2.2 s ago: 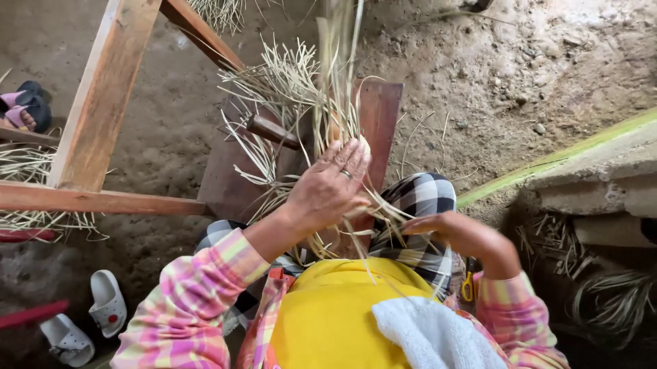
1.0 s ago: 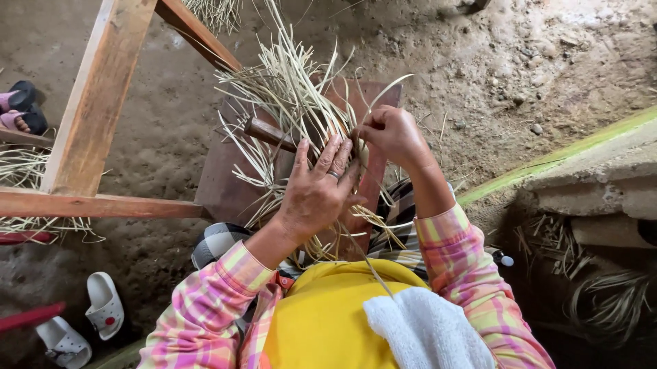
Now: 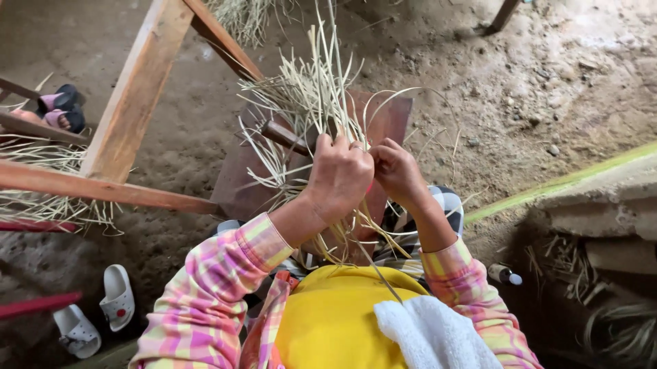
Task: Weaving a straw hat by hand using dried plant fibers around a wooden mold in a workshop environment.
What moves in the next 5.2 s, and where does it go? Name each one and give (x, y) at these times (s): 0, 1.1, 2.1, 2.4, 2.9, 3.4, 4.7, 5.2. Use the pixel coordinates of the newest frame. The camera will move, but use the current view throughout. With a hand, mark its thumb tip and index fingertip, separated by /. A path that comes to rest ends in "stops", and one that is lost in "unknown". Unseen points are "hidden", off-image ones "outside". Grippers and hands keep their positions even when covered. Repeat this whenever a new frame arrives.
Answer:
partly woven straw hat with loose fibers: (337, 159) (329, 164) (328, 163) (326, 162) (330, 173) (334, 172) (334, 174) (320, 177)
left hand: (358, 165)/(360, 164) (356, 163)/(354, 168) (356, 164)/(356, 170) (363, 162)/(365, 165) (293, 151)/(297, 155) (336, 182)/(327, 174) (311, 177)/(301, 170) (314, 179)/(315, 169)
right hand: (367, 167)/(366, 162) (364, 167)/(361, 165) (366, 169)/(364, 159) (366, 167)/(366, 163) (361, 170)/(364, 166) (361, 170)/(360, 164) (372, 165)/(374, 161) (326, 172)/(321, 162)

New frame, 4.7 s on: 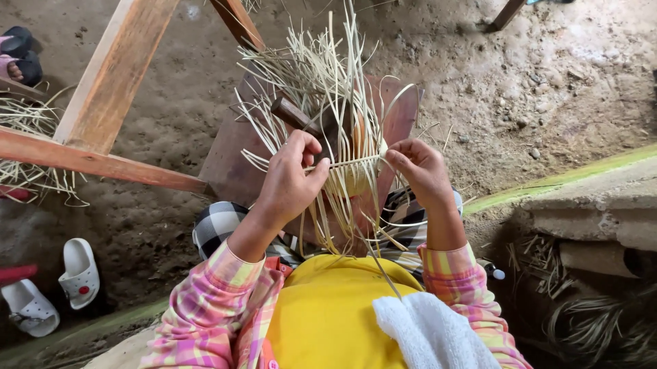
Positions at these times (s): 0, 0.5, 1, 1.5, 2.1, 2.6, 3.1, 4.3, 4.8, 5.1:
partly woven straw hat with loose fibers: (349, 162) (339, 165) (334, 167) (337, 163) (352, 159) (353, 162) (350, 159) (350, 160) (357, 159) (358, 157)
left hand: (327, 163)/(318, 155) (332, 166)/(334, 155) (330, 160)/(331, 159) (331, 167)/(327, 168) (335, 168)/(331, 167) (333, 166)/(329, 166) (335, 163)/(325, 166) (340, 168)/(345, 131) (344, 168)/(349, 130) (346, 170)/(351, 129)
right hand: (388, 155)/(390, 151) (345, 159)/(342, 149) (332, 156)/(336, 152) (333, 135)/(340, 132) (340, 204)/(334, 202) (383, 178)/(383, 187) (352, 163)/(346, 165) (342, 133)/(348, 136) (359, 190)/(358, 184) (357, 174)/(354, 174)

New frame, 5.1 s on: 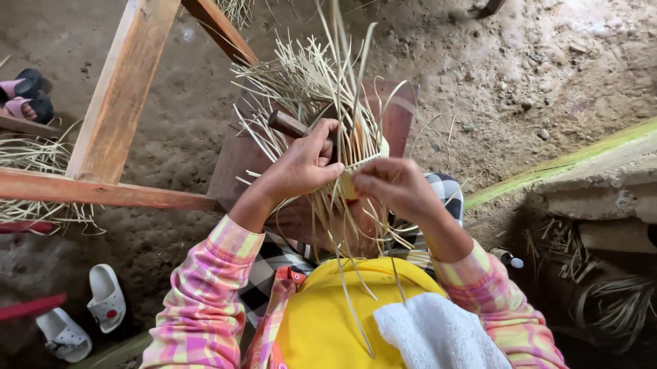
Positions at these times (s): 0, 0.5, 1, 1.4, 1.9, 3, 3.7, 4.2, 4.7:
left hand: (343, 176)/(345, 135) (343, 170)/(350, 118) (347, 169)/(349, 118) (346, 175)/(348, 120) (347, 172)/(342, 120) (351, 170)/(348, 115) (350, 165)/(358, 120) (351, 162)/(348, 113) (349, 166)/(350, 118)
right hand: (355, 179)/(352, 178) (349, 151)/(351, 141) (366, 191)/(367, 182) (365, 203)/(360, 206) (362, 175)/(358, 180) (365, 219)/(359, 210) (388, 162)/(384, 172) (379, 180)/(389, 194) (369, 181)/(375, 188)

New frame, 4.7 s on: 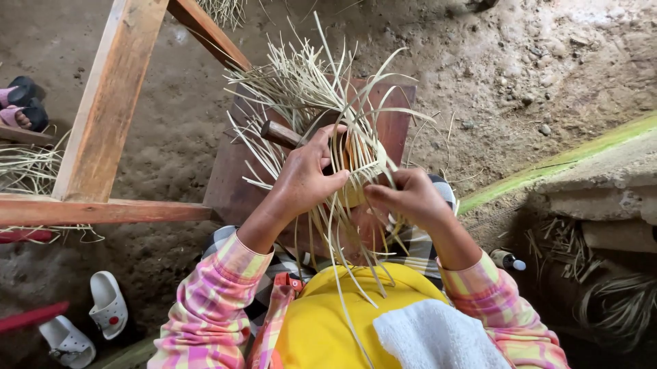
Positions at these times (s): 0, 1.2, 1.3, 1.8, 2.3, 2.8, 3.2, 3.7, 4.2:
left hand: (343, 178)/(343, 128) (349, 178)/(348, 126) (351, 184)/(347, 126) (352, 179)/(352, 121) (352, 176)/(342, 122) (355, 174)/(347, 123) (349, 177)/(345, 122) (353, 176)/(346, 112) (355, 172)/(349, 111)
right hand: (365, 190)/(372, 197) (351, 150)/(350, 154) (347, 142)/(344, 139) (340, 158)/(343, 147) (374, 190)/(374, 185) (358, 184)/(359, 178) (367, 138)/(373, 126) (371, 159)/(370, 153) (363, 174)/(371, 168)

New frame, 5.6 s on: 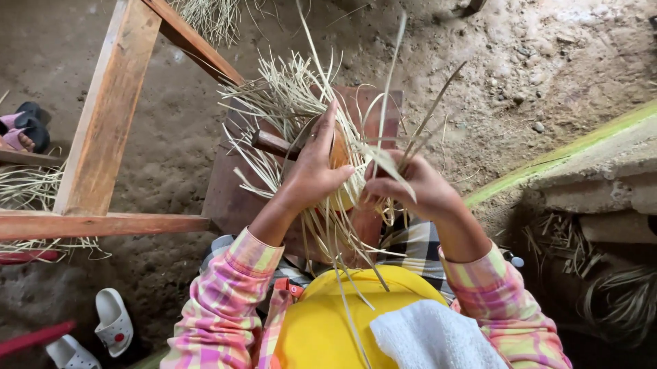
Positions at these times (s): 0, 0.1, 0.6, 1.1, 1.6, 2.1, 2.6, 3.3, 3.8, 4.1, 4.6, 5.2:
left hand: (350, 174)/(335, 98) (350, 172)/(338, 100) (342, 173)/(343, 104) (344, 175)/(350, 101) (347, 174)/(345, 91) (349, 171)/(347, 94) (337, 173)/(353, 97) (349, 169)/(357, 94) (357, 167)/(361, 101) (354, 168)/(363, 102) (350, 165)/(362, 98) (361, 166)/(363, 97)
right hand: (361, 186)/(361, 178) (376, 164)/(374, 171) (353, 181)/(352, 174) (358, 152)/(369, 137) (365, 138)/(366, 128) (362, 194)/(365, 192) (348, 151)/(349, 149) (378, 135)/(377, 127) (359, 187)/(366, 184) (367, 155)/(368, 155) (348, 151)/(368, 156) (382, 173)/(386, 159)

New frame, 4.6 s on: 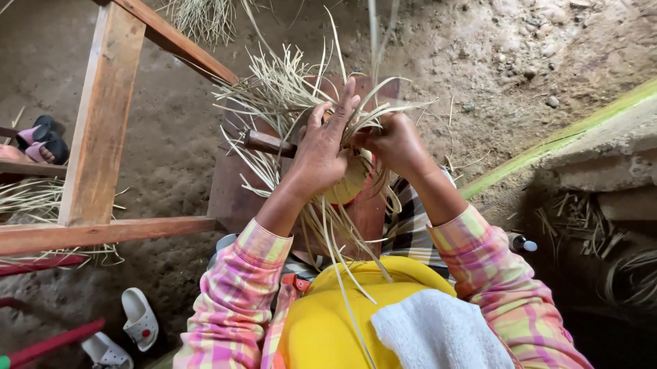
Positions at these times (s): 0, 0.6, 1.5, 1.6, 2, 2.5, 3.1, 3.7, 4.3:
left hand: (344, 156)/(350, 86) (356, 156)/(351, 85) (353, 153)/(357, 85) (351, 154)/(356, 87) (355, 158)/(357, 86) (361, 156)/(362, 83) (346, 153)/(362, 80) (363, 151)/(360, 81) (345, 112)/(387, 55)
right hand: (341, 141)/(362, 145) (376, 162)/(380, 147) (358, 148)/(363, 131) (348, 144)/(358, 127) (350, 150)/(352, 139) (370, 152)/(378, 152) (365, 127)/(376, 111) (378, 143)/(379, 138) (376, 168)/(388, 177)

